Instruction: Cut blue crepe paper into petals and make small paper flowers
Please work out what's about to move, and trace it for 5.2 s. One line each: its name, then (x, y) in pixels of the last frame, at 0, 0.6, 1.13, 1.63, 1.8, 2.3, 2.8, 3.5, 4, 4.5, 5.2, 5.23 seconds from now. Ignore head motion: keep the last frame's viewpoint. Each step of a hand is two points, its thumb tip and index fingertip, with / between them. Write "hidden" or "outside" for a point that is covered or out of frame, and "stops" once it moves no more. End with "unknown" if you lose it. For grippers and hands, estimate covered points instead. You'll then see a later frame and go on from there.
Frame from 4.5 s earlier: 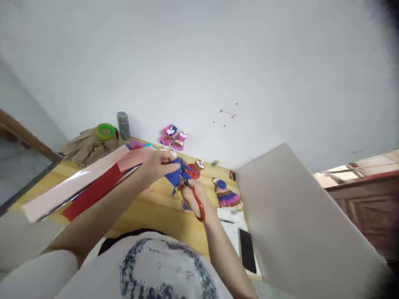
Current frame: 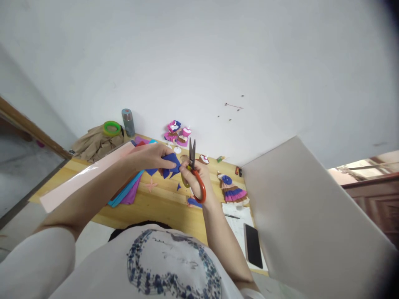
scissors with red and yellow handles: (204, 172) (202, 166) (201, 170) (191, 180) (186, 182) (186, 182) (187, 176) (190, 177) (191, 177) (191, 179) (195, 183) (195, 183)
folded blue crepe paper piece: (171, 164) (182, 154) (179, 157) (175, 151) (176, 148) (176, 145) (178, 149) (180, 154) stops
left hand: (177, 167)/(174, 167) (184, 164)/(185, 164) (184, 164)/(183, 166) (182, 155)/(181, 156) (182, 151)/(181, 152) (184, 149)/(181, 150) unknown

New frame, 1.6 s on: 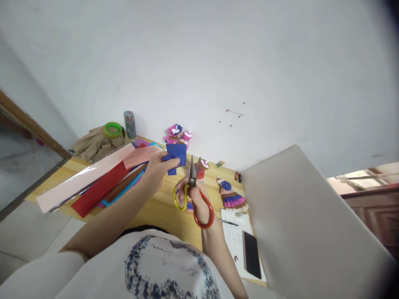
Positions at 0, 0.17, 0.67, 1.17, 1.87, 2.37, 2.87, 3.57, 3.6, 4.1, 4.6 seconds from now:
folded blue crepe paper piece: (176, 154) (177, 152) (178, 149) (179, 153) (181, 158) (182, 159) (181, 159) (183, 160) stops
right hand: (192, 185)/(180, 191) (185, 189)/(178, 197) (184, 188)/(178, 196) (181, 179)/(179, 190) (187, 177)/(178, 191) (193, 179)/(181, 189) (192, 182)/(180, 191) unknown

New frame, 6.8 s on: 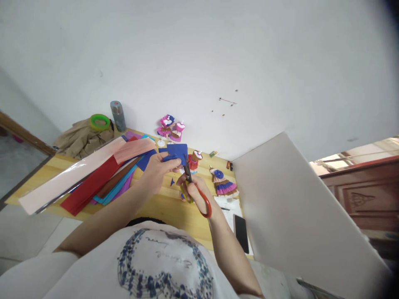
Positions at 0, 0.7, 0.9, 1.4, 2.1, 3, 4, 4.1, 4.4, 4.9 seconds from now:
scissors with red and yellow handles: (190, 182) (192, 182) (191, 182) (191, 180) (189, 178) (185, 178) (204, 165) (203, 165) stops
left hand: (183, 161)/(180, 161) (184, 162)/(181, 164) (184, 160)/(180, 165) (184, 160)/(180, 163) (183, 158)/(179, 159) (180, 152)/(177, 150) (179, 155)/(174, 146) (180, 156)/(175, 146) (173, 147)/(174, 146) (180, 163)/(176, 166)
right hand: (189, 184)/(177, 188) (190, 185)/(179, 189) (188, 184)/(180, 188) (182, 183)/(181, 188) (186, 177)/(179, 186) (178, 178)/(174, 186) (187, 165)/(190, 156) (186, 164)/(189, 156) (180, 167)/(181, 161) (184, 162)/(186, 156)

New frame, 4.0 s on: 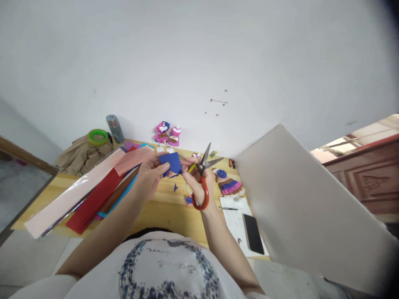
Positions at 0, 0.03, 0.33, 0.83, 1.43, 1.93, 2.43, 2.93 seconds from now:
scissors with red and yellow handles: (200, 170) (199, 170) (194, 169) (197, 169) (200, 189) (207, 183) stops
folded blue crepe paper piece: (171, 163) (171, 163) (169, 167) (173, 162) (170, 156) (182, 156) stops
left hand: (173, 164)/(168, 155) (174, 164)/(169, 155) (166, 156)/(169, 154) (175, 171)/(173, 175) (177, 162)/(172, 163) (187, 162)/(187, 162) (188, 159)/(184, 159) (187, 162)/(183, 162)
right hand: (183, 172)/(186, 163) (182, 172)/(184, 162) (176, 175)/(177, 169) (180, 169)/(182, 163) (193, 200)/(188, 193) (194, 194)/(199, 190) (197, 189)/(202, 190) (194, 188)/(199, 187)

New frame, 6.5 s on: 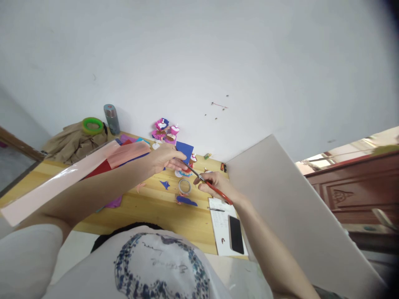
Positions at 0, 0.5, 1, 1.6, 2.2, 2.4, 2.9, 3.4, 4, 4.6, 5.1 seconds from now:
scissors with red and yellow handles: (201, 179) (213, 168) (204, 168) (203, 171) (204, 173) (205, 169) (212, 166) (217, 166) (200, 177) (201, 178) (200, 174)
folded blue crepe paper piece: (184, 152) (183, 156) (184, 163) (184, 163) (183, 165) (184, 169) (188, 165) (190, 164) (196, 146) (201, 148) (199, 148)
left hand: (189, 159)/(185, 158) (192, 165)/(186, 163) (187, 171)/(186, 171) (184, 166)/(180, 168) (189, 167)/(181, 165) (191, 166)/(184, 166) (193, 173)/(187, 169) (194, 170)/(185, 170) (198, 151)/(192, 154) (205, 153)/(197, 155) (202, 153)/(195, 157)
right hand: (194, 188)/(198, 191) (203, 168)/(200, 165) (187, 167)/(191, 156) (187, 168)/(190, 158) (190, 169)/(193, 160) (188, 168)/(190, 160) (194, 165)/(195, 156) (199, 163)/(201, 154) (199, 182)/(183, 173) stops

